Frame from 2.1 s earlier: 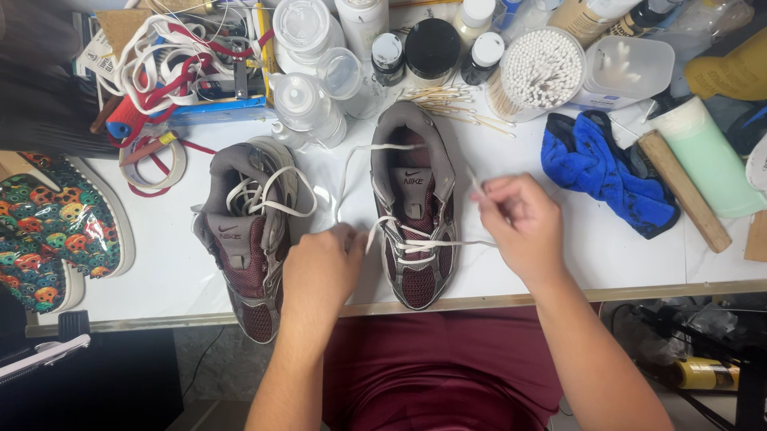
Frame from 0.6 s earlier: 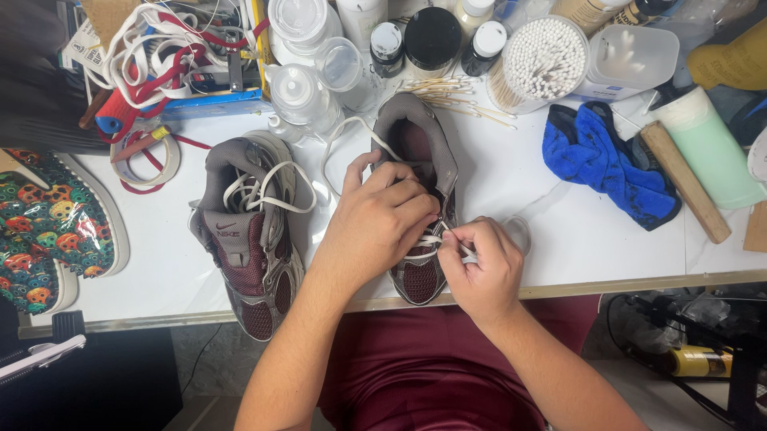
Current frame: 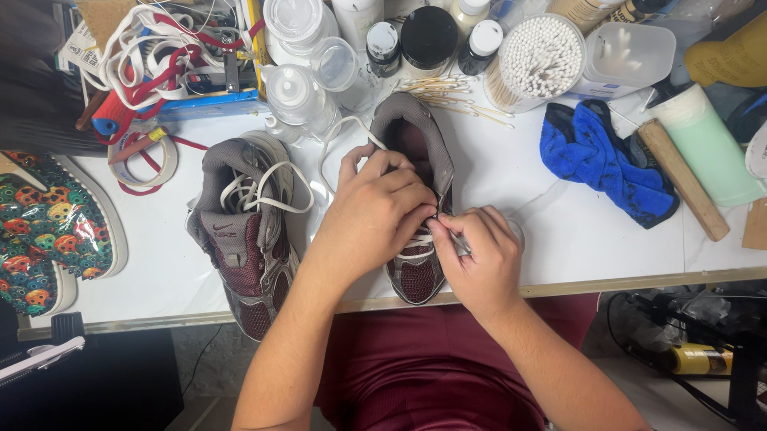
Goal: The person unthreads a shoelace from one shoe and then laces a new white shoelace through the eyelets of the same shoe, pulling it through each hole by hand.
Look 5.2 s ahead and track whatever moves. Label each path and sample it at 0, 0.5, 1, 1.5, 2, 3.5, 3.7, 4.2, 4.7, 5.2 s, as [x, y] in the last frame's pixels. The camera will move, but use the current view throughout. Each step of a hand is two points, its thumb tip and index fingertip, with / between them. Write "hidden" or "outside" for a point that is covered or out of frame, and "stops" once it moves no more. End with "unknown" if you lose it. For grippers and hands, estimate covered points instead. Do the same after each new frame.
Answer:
white shoelace: [431, 236] [413, 190] [431, 176] [432, 165] [440, 170] [423, 190] [422, 190] [438, 196] [428, 215] [410, 202]
left hand: [428, 212]/[426, 202] [388, 152]/[378, 142] [430, 181]/[420, 169] [399, 111]/[388, 100] [417, 229]/[413, 214] [431, 242]/[424, 231] [433, 238]/[426, 228] [423, 237]/[424, 220] [374, 217]/[361, 197] [415, 197]/[419, 168]
right hand: [432, 223]/[445, 221] [422, 187]/[420, 176] [439, 117]/[432, 95] [419, 166]/[419, 160] [425, 179]/[426, 163] [429, 202]/[428, 198] [431, 192]/[425, 184] [438, 172]/[436, 157] [427, 169]/[433, 143] [412, 235]/[405, 202]

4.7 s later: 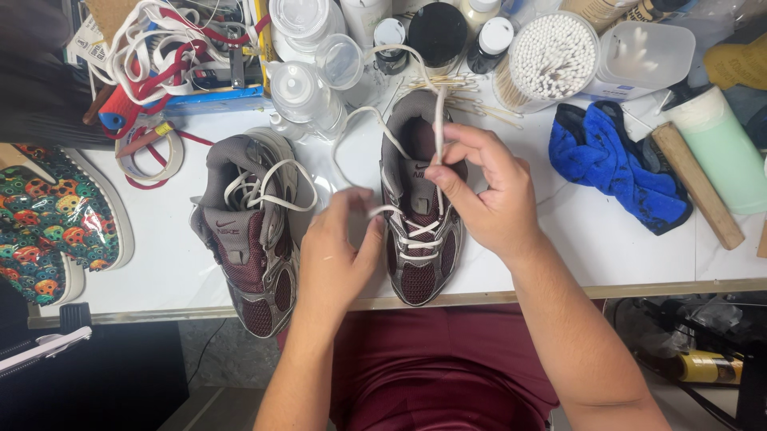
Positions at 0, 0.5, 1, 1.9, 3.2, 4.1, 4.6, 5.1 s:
maroon and grey Nike sneaker: [421, 199] [421, 199] [421, 199] [421, 199] [440, 203] [439, 204] [448, 228] [469, 210]
white shoelace: [429, 215] [411, 202] [423, 218] [422, 207] [448, 224] [436, 220] [439, 220] [463, 196]
left hand: [375, 217]/[362, 196] [415, 197]/[420, 168] [419, 184]/[390, 157] [188, 223]/[179, 215] [362, 272]/[383, 248] [420, 230]/[410, 230] [426, 225]/[415, 226] [442, 212]/[443, 187]
right hand: [429, 170]/[436, 143] [413, 236]/[406, 202] [442, 211]/[438, 202] [701, 147]/[678, 162] [463, 182]/[457, 156] [440, 214]/[445, 214] [447, 227]/[444, 206] [456, 192]/[456, 179]

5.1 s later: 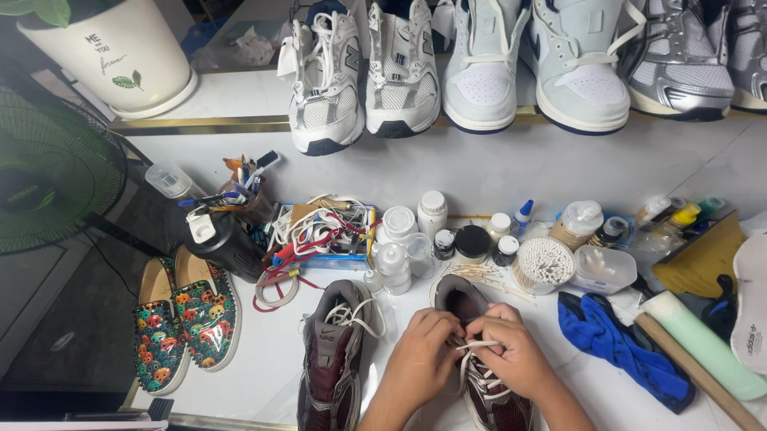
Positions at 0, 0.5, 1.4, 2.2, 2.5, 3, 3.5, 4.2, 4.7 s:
maroon and grey Nike sneaker: [479, 357] [460, 343] [461, 357] [460, 353] [456, 353] [446, 350] [448, 348] stops
white shoelace: [475, 348] [457, 323] [450, 337] [454, 336] [458, 339] [448, 351] [450, 360] [456, 360] [458, 362]
left hand: [458, 356]/[458, 334] [444, 310]/[440, 310] [435, 296]/[443, 301] [439, 304]/[444, 298] [443, 345]/[440, 324] [426, 354]/[434, 341] [430, 357]/[439, 346] [441, 339]/[440, 327] [453, 332]/[458, 317]
right hand: [470, 349]/[469, 337] [455, 316]/[472, 319] [439, 336]/[476, 334] [445, 338]/[481, 333] [452, 331]/[485, 332] [464, 333]/[493, 343] [459, 370]/[471, 362] [470, 372]/[471, 366] [474, 363]/[504, 365]

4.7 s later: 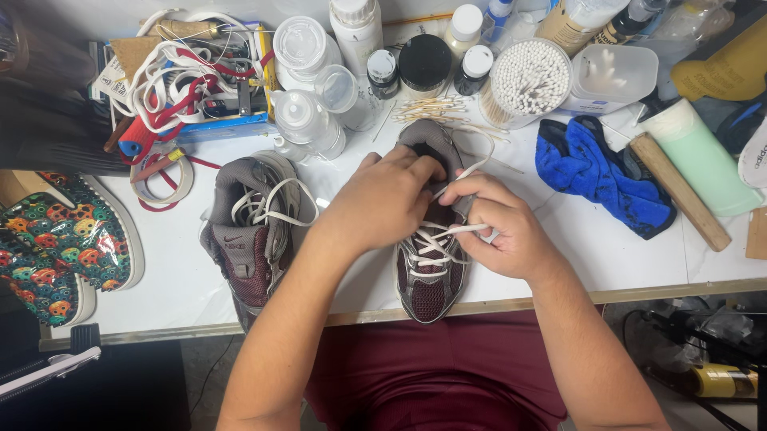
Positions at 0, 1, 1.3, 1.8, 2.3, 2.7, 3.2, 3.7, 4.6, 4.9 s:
white shoelace: [436, 235] [426, 235] [420, 245] [420, 247] [424, 255] [425, 251] [424, 250] [423, 265] [439, 258] [439, 255]
left hand: [430, 200]/[437, 179] [387, 209]/[395, 199] [403, 239]/[405, 221] [394, 280]/[393, 271] [406, 297]/[396, 298] [408, 233]/[401, 237] [402, 236]/[392, 237] [392, 308]/[386, 317] [408, 235]/[419, 187] [418, 235]/[422, 200]
right hand: [456, 233]/[493, 235] [431, 240]/[463, 247] [424, 254]/[457, 258] [431, 242]/[447, 244] [433, 244]/[464, 250] [439, 242]/[465, 250] [438, 240]/[465, 249] [459, 231]/[456, 248] [463, 253]/[459, 235] [460, 243]/[464, 236]

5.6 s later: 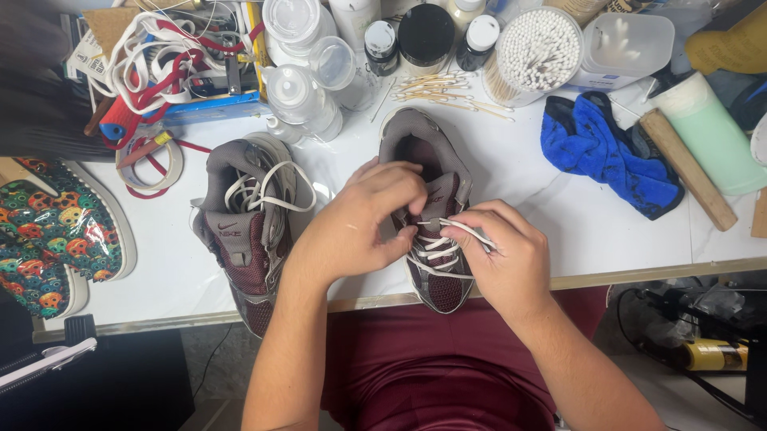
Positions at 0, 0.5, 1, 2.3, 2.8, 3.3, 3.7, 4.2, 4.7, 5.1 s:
white shoelace: [441, 239] [446, 240] [439, 234] [443, 241] [440, 240] [430, 237] [425, 239] [433, 243] [421, 246] [422, 246]
left hand: [411, 234]/[416, 205] [423, 235]/[415, 218] [338, 215]/[326, 216] [422, 237]/[415, 218] [420, 227]/[410, 218] [401, 243]/[388, 224] [366, 228]/[366, 230] [372, 140]/[364, 139] [388, 235]/[381, 228] [391, 226]/[372, 214]
right hand: [447, 229]/[457, 218] [443, 228]/[454, 220] [517, 193]/[504, 192] [449, 232]/[466, 234] [459, 231]/[471, 231] [449, 227]/[467, 229] [447, 225]/[471, 230] [428, 208]/[455, 203] [419, 220]/[439, 228] [417, 222]/[425, 220]

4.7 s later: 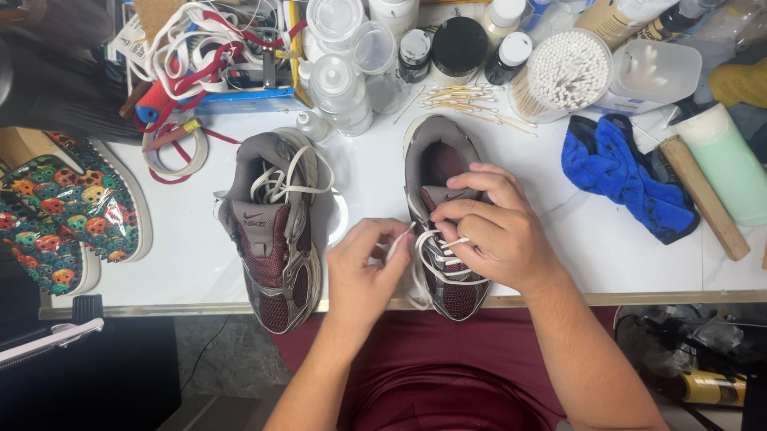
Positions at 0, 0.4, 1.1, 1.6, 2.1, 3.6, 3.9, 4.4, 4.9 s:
white shoelace: [440, 251] [441, 252] [437, 254] [436, 248] [450, 219] [464, 201] [448, 207] [442, 208] [449, 212]
left hand: [408, 239]/[401, 231] [411, 230]/[394, 217] [415, 227]/[422, 197] [418, 219]/[410, 198] [438, 199]/[433, 181] [450, 198]/[440, 184] [440, 163]/[431, 158] [427, 149]/[423, 147] [424, 229]/[430, 213]
right hand: [439, 225]/[459, 234] [437, 228]/[446, 226] [432, 221]/[445, 221] [429, 218]/[446, 219] [460, 172]/[494, 191] [493, 142]/[521, 163] [448, 177]/[483, 186] [430, 186]/[472, 190] [443, 168]/[483, 182]

